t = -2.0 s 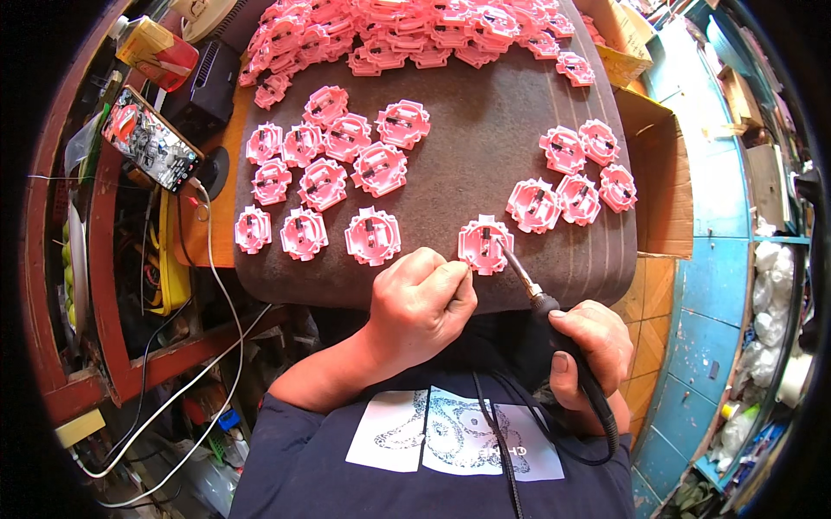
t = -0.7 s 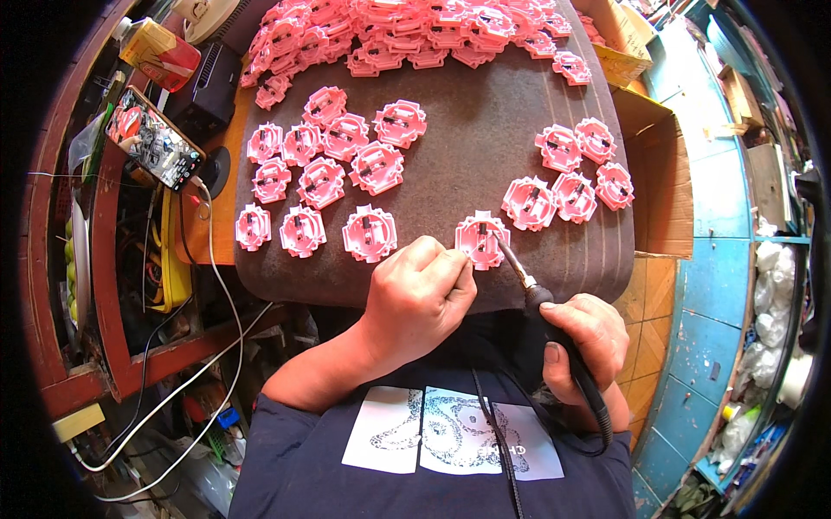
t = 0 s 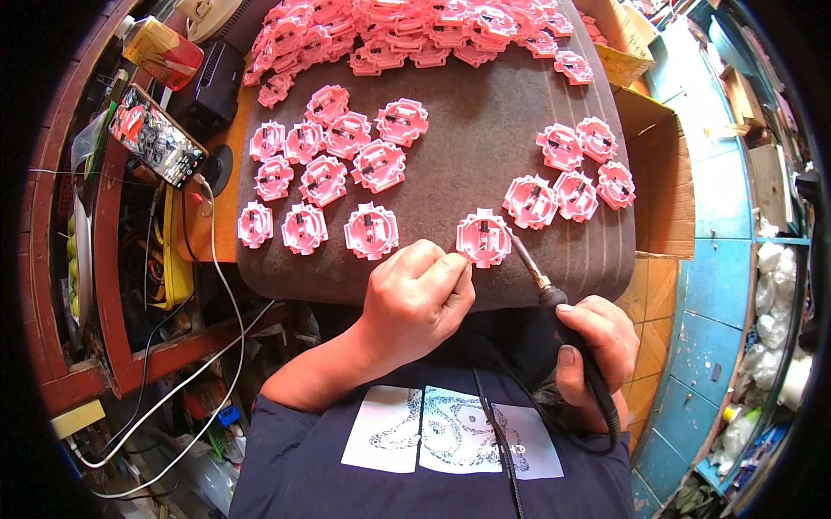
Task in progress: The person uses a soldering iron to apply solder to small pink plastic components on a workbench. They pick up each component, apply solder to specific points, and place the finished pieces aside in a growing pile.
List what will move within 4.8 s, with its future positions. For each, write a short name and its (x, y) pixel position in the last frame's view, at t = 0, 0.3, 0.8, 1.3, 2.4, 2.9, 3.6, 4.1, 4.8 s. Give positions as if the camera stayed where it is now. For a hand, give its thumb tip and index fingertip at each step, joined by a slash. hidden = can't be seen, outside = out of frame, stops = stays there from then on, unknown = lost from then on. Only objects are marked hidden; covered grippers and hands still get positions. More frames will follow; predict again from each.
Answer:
black soldering iron: (558, 311) (555, 324) (550, 324) (557, 321) (536, 318) (534, 320) (581, 319) (583, 328) (575, 296)
left hand: (459, 271)/(462, 263) (459, 277)/(465, 269) (461, 277)/(467, 265) (451, 276)/(458, 269) (454, 271)/(458, 264) (456, 271)/(458, 264) (380, 328)/(381, 311) (396, 319)/(401, 303) (391, 323)/(396, 297)
right hand: (551, 346)/(562, 307) (549, 356)/(558, 320) (543, 355)/(552, 319) (548, 356)/(559, 320) (533, 349)/(535, 317) (533, 351)/(533, 319) (584, 375)/(598, 320) (580, 373)/(593, 326) (549, 330)/(568, 299)

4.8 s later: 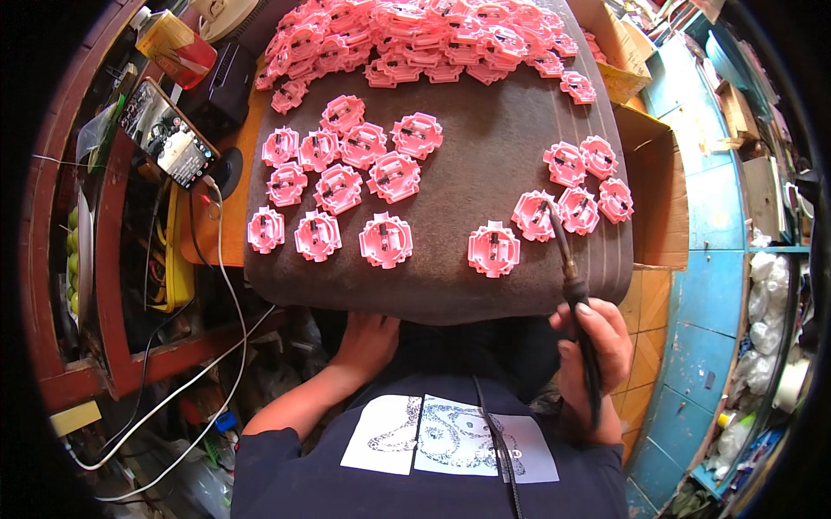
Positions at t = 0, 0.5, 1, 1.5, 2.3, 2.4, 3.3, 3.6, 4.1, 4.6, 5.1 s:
black soldering iron: (578, 302) (550, 247) (548, 243) (551, 238) (548, 253) (554, 252) (565, 270) (530, 263) (583, 281) (559, 331) (545, 334)
left hand: (393, 332)/(398, 306) (482, 297)/(493, 271) (500, 279)/(506, 251) (502, 278)/(509, 253) (501, 270)/(502, 254) (500, 269)/(502, 255) (487, 269)/(492, 255) stops
right hand: (554, 335)/(572, 305) (509, 279)/(519, 261) (509, 281)/(517, 256) (514, 272)/(523, 248) (512, 289)/(516, 272) (513, 289)/(520, 271) (523, 304)/(534, 284) (497, 300)/(502, 273) (544, 346)/(576, 289) (550, 376)/(561, 335) (536, 372)/(543, 337)

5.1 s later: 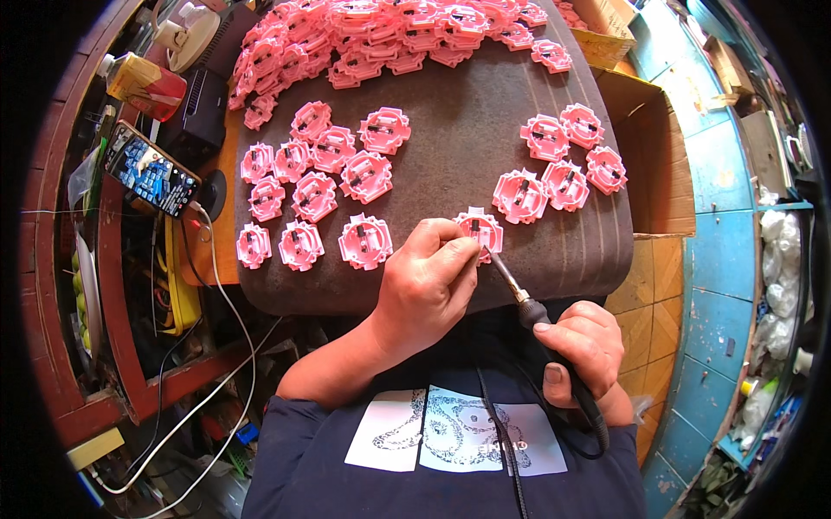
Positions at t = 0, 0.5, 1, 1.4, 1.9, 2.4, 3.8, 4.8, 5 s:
black soldering iron: (539, 323) (538, 323) (557, 317) (590, 286) (583, 270) (581, 262) (643, 122) (469, 208) (619, 166)
pink plastic component: (365, 241) (365, 241) (365, 241) (365, 241) (365, 241) (365, 241) (369, 241) (446, 248) (586, 178)
right hand: (532, 364)/(537, 327) (531, 365)/(535, 327) (546, 365)/(557, 323) (563, 327)/(583, 300) (544, 313)/(554, 288) (541, 298)/(550, 278) (629, 144)/(621, 113) (456, 257)/(442, 222) (584, 195)/(588, 162)

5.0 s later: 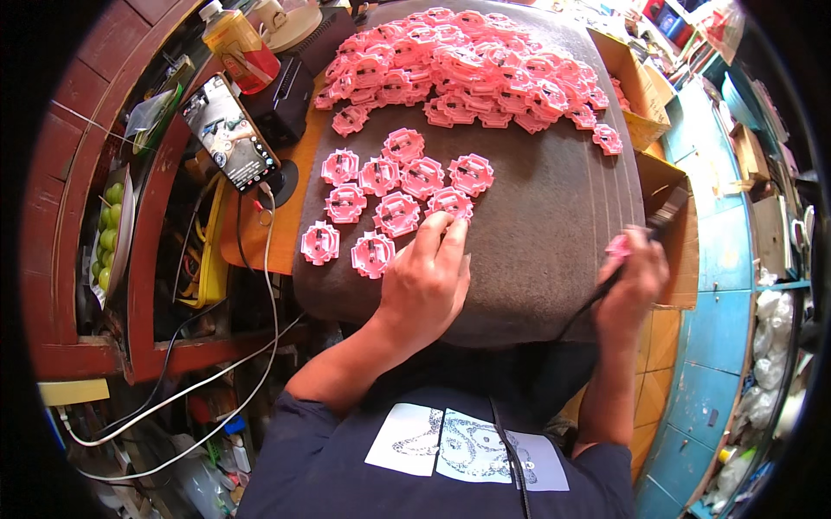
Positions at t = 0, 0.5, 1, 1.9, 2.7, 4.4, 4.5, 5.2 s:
black soldering iron: (645, 240) (556, 263) (553, 257) (548, 277) (551, 339) (539, 174) (504, 159) (605, 227)
pink plastic component: (449, 208) (495, 263) (499, 259) (497, 263) (497, 266) (498, 267) (496, 267) (506, 249)
pink plastic component: (470, 174) (470, 174) (470, 174) (470, 174) (470, 174) (470, 174) (467, 174) (563, 237)
left hand: (460, 261)/(467, 222) (488, 294)/(502, 280) (490, 295)/(501, 272) (493, 287)/(499, 274) (490, 289)/(495, 278) (491, 287)/(498, 278) (487, 289)/(496, 274) (503, 271)/(507, 261)
right hand: (613, 261)/(623, 234) (518, 295)/(524, 269) (510, 288)/(519, 267) (502, 307)/(512, 283) (546, 373)/(554, 341) (534, 223)/(516, 186) (502, 198)/(478, 166) (575, 259)/(573, 238)

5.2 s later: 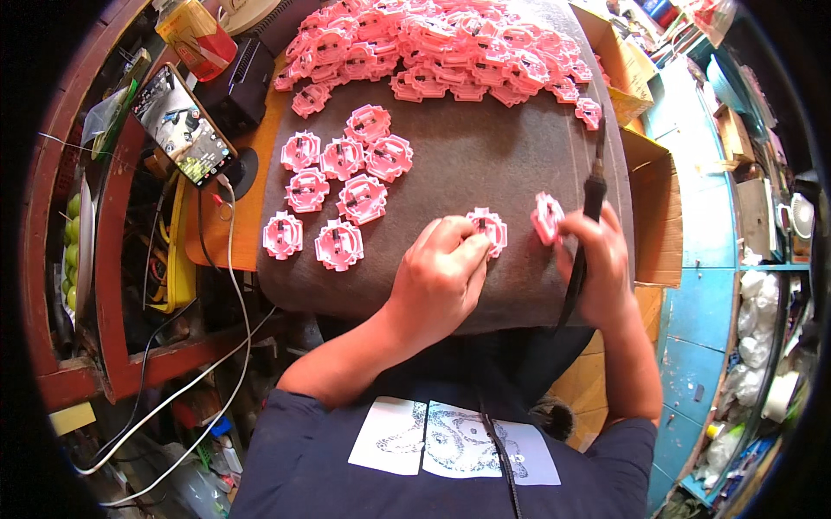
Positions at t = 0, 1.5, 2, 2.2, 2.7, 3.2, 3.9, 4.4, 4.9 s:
black soldering iron: (592, 208) (564, 255) (551, 277) (569, 284) (542, 341) (538, 345) (531, 207) (496, 222) (498, 204)
pink plastic component: (484, 232) (498, 203) (498, 203) (498, 203) (498, 203) (498, 203) (499, 203) (499, 203) (500, 196)
pink plastic component: (547, 218) (496, 256) (494, 255) (493, 256) (492, 258) (493, 257) (494, 256) (494, 262) (494, 249)
left hand: (481, 255)/(486, 244) (490, 284)/(498, 271) (485, 278)/(492, 269) stops
right hand: (559, 241)/(558, 220) (507, 286)/(529, 264) (498, 300)/(509, 287) (510, 321)/(536, 293) (541, 380)/(548, 339) (534, 378)/(541, 343) (513, 273)/(513, 231) (499, 290)/(483, 245) (504, 267)/(490, 223)

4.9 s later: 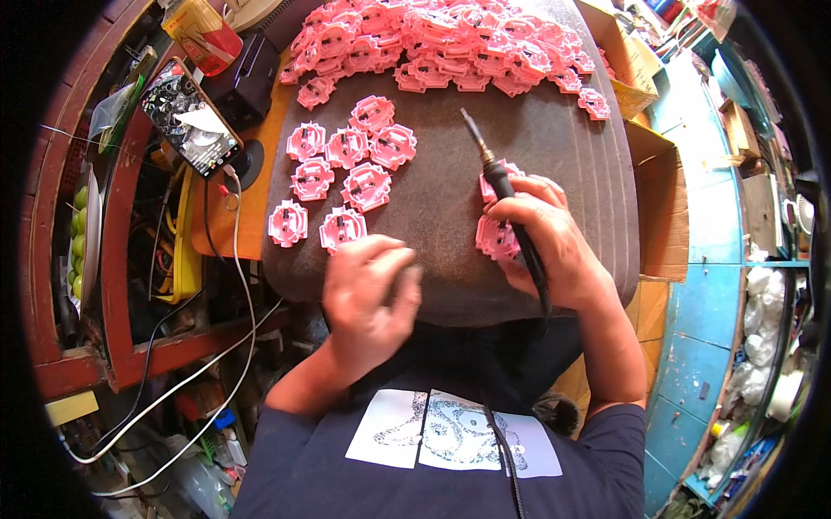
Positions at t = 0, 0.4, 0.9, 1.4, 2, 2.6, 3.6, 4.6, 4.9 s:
black soldering iron: (501, 192) (621, 168) (530, 237) (609, 211) (510, 234) (527, 245) (546, 270) (521, 319) (547, 298)
pink plastic component: (503, 183) (533, 153) stops
pink plastic component: (497, 236) (595, 187) stops
pink plastic component: (343, 230) (398, 245) (481, 251) (580, 238) stops
pink plastic component: (366, 187) (366, 187) (366, 187) (381, 195) (472, 236) (467, 237) (466, 236) (466, 236) hidden
left hand: (409, 269)/(407, 250) (397, 269)/(393, 247) (472, 275)/(477, 251) (394, 228)/(382, 209) (450, 265)/(458, 245) (470, 262)/(472, 249) (463, 264)/(468, 249) (462, 260)/(467, 249) unknown
right hand: (508, 255)/(493, 211) (591, 206)/(606, 165) (491, 278)/(506, 249) (565, 234)/(577, 213) (485, 277)/(485, 247) (488, 275)/(496, 258) (516, 342)/(538, 270) (518, 365)/(521, 320) (523, 326)/(545, 300)

